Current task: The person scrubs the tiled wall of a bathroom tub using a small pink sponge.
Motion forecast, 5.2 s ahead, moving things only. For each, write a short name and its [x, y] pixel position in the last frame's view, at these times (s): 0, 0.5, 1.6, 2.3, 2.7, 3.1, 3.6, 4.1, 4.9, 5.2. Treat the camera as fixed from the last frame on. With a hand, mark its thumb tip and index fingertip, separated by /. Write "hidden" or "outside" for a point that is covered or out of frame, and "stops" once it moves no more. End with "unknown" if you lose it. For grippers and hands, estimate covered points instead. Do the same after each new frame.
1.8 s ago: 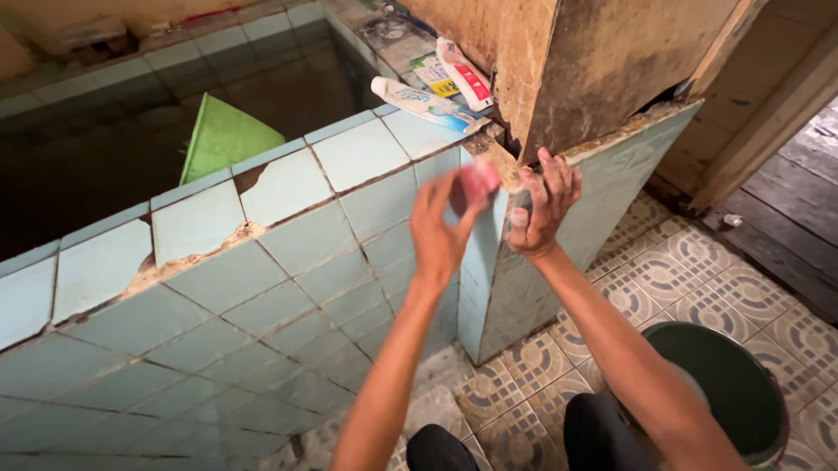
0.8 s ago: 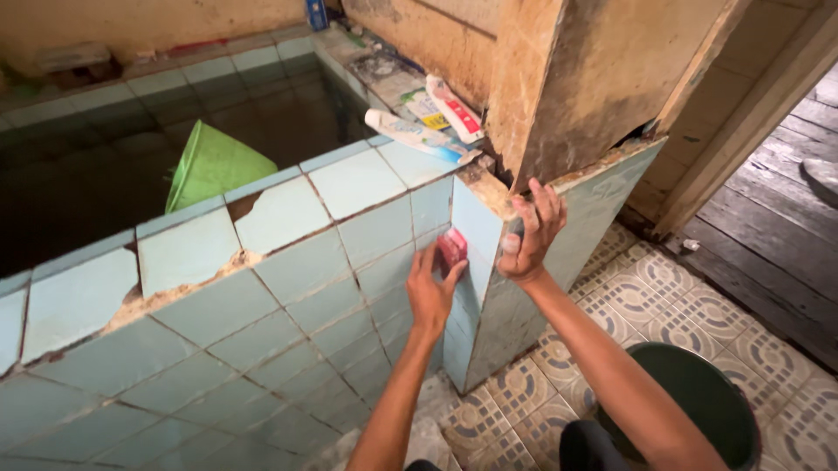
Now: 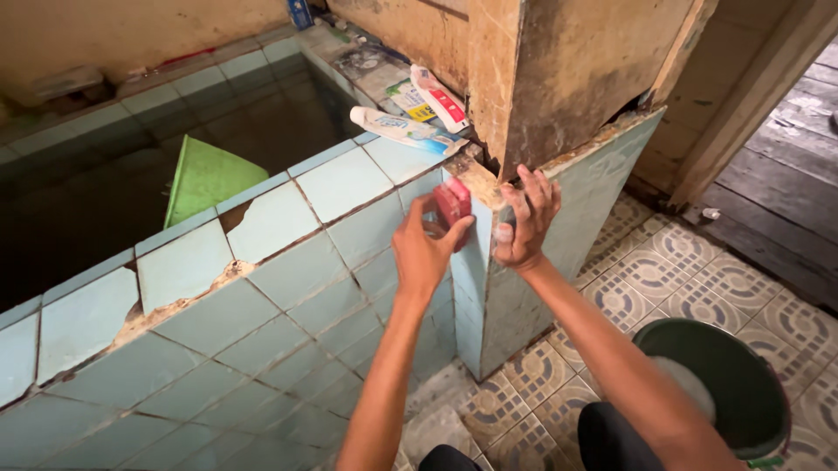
small pink scrubbing sponge: [453, 207] [474, 238] [462, 263] [453, 256] [449, 205] [449, 247] [448, 245] [465, 173] [474, 208] [472, 248]
left hand: [470, 220]/[437, 197] [486, 252]/[457, 224] [478, 271]/[453, 247] [465, 261]/[446, 246] [465, 219]/[432, 197] [464, 255]/[438, 239] [465, 252]/[434, 234] [478, 187]/[442, 168] [473, 195]/[455, 195] [462, 224]/[452, 230]

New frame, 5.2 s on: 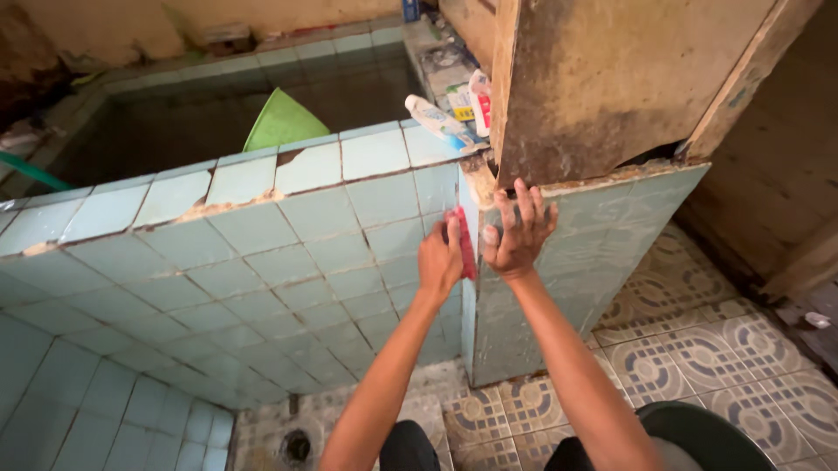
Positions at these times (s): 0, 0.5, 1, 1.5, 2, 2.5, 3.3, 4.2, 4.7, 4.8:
small pink scrubbing sponge: [462, 243] [464, 251] [466, 200] [464, 275] [464, 256] [462, 199] [459, 209] [464, 214] [478, 220] [497, 213]
left hand: [455, 217]/[452, 223] [453, 228]/[453, 230] [447, 175]/[451, 204] [457, 249]/[456, 263] [451, 229]/[454, 254] [446, 176]/[451, 204] [442, 184]/[448, 216] [446, 188]/[454, 220] [487, 218]/[467, 219] [522, 212]/[485, 206]
right hand: [491, 228]/[500, 196] [491, 228]/[498, 195] [490, 221]/[500, 190] [494, 226]/[502, 194] [495, 226]/[503, 193] [492, 225]/[501, 193] [489, 229]/[498, 197] [493, 229]/[501, 197] [521, 251]/[552, 211] [521, 268]/[573, 227]

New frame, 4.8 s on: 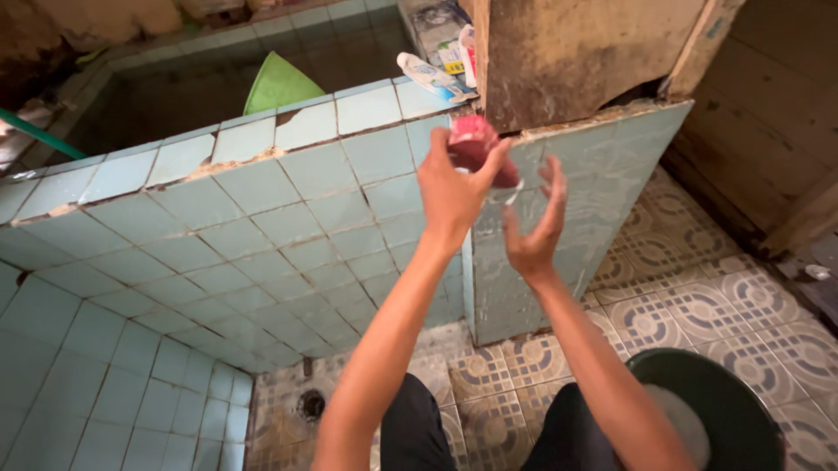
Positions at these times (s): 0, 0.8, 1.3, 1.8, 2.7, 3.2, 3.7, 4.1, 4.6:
small pink scrubbing sponge: [481, 150] [486, 150] [483, 224] [480, 172] [483, 190] [482, 216] [474, 249] [479, 212] [476, 253]
left hand: [503, 147]/[470, 146] [470, 179]/[481, 148] [470, 241]/[469, 225] [468, 198]/[466, 170] [471, 202]/[466, 187] [467, 230]/[458, 221] [463, 259]/[458, 250] [467, 225]/[459, 216] [467, 257]/[460, 250]
right hand: [505, 206]/[553, 163] [506, 171]/[502, 141] [500, 231]/[490, 212] [505, 186]/[495, 159] [501, 206]/[501, 180] [502, 227]/[492, 207] [498, 252]/[487, 240] [503, 226]/[495, 203] [496, 260]/[491, 242]

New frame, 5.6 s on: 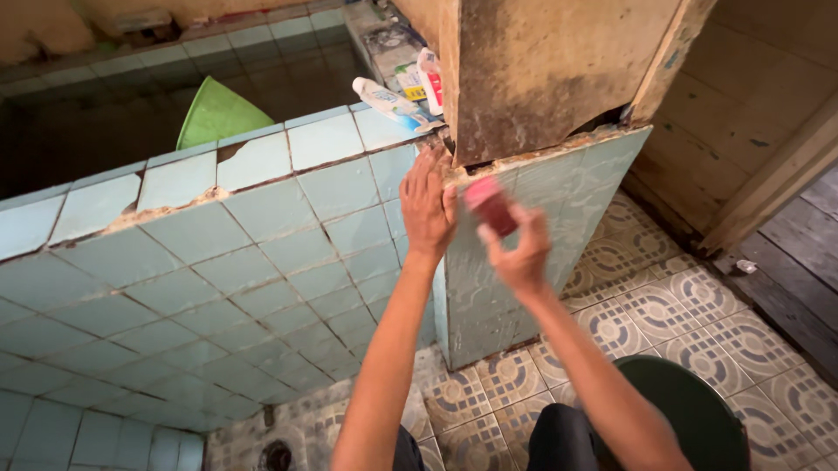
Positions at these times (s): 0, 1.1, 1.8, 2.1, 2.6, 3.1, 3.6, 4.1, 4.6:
small pink scrubbing sponge: [491, 207] [460, 306] [476, 246] [547, 189] [502, 187] [450, 219] [462, 255] [472, 199] [468, 248]
left hand: [453, 183]/[446, 157] [453, 182]/[445, 158] [451, 185]/[444, 158] [451, 185]/[444, 159] [445, 185]/[441, 159] [420, 229]/[425, 182] [452, 274]/[452, 250] [457, 229]/[458, 193] [457, 267]/[457, 243]
right hand: [486, 225]/[515, 208] [472, 306]/[464, 296] [489, 255]/[497, 230] [538, 216]/[558, 198] [493, 208]/[526, 190] [469, 235]/[469, 200] [476, 263]/[473, 243] [487, 212]/[489, 186] [475, 258]/[477, 235]

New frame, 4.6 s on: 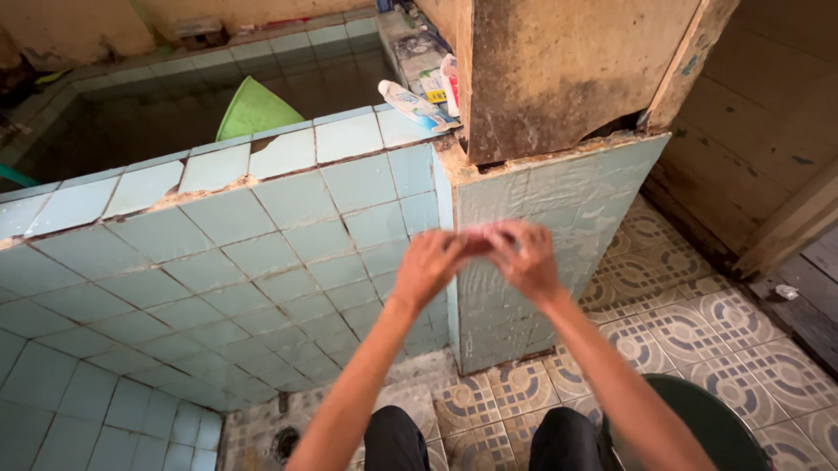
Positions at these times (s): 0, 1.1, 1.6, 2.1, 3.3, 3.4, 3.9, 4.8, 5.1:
small pink scrubbing sponge: [477, 242] [482, 208] [470, 247] [475, 267] [512, 232] [523, 185] [478, 301] [620, 185] [581, 188]
left hand: [465, 260]/[465, 236] [467, 232]/[464, 204] [460, 266]/[458, 243] [466, 285]/[465, 264] [497, 253]/[496, 233] [503, 216]/[501, 192] [466, 314]/[469, 299] [521, 202]/[513, 160] [510, 205]/[507, 167]
right hand: [484, 253]/[487, 230] [484, 221]/[493, 198] [483, 260]/[479, 237] [487, 278]/[486, 259] [524, 244]/[526, 224] [536, 203]/[538, 181] [492, 308]/[487, 296] [603, 197]/[635, 181] [569, 204]/[598, 188]

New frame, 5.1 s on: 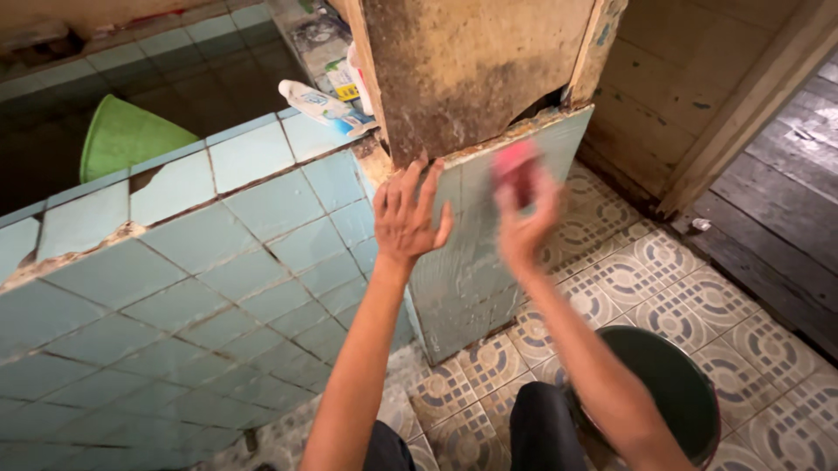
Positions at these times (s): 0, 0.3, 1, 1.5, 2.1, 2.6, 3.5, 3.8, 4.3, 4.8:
small pink scrubbing sponge: [516, 171] [550, 151] [543, 178] [465, 235] [447, 266] [552, 218] [479, 261] [447, 271] [494, 246] [503, 259]
right hand: [506, 190]/[532, 169] [539, 165]/[568, 146] [528, 195]/[552, 178] [465, 249]/[482, 226] [456, 271]/[465, 251] [537, 229]/[558, 220] [468, 275]/[482, 263] [451, 286]/[457, 266] [486, 258]/[499, 248] [497, 267]/[491, 262]

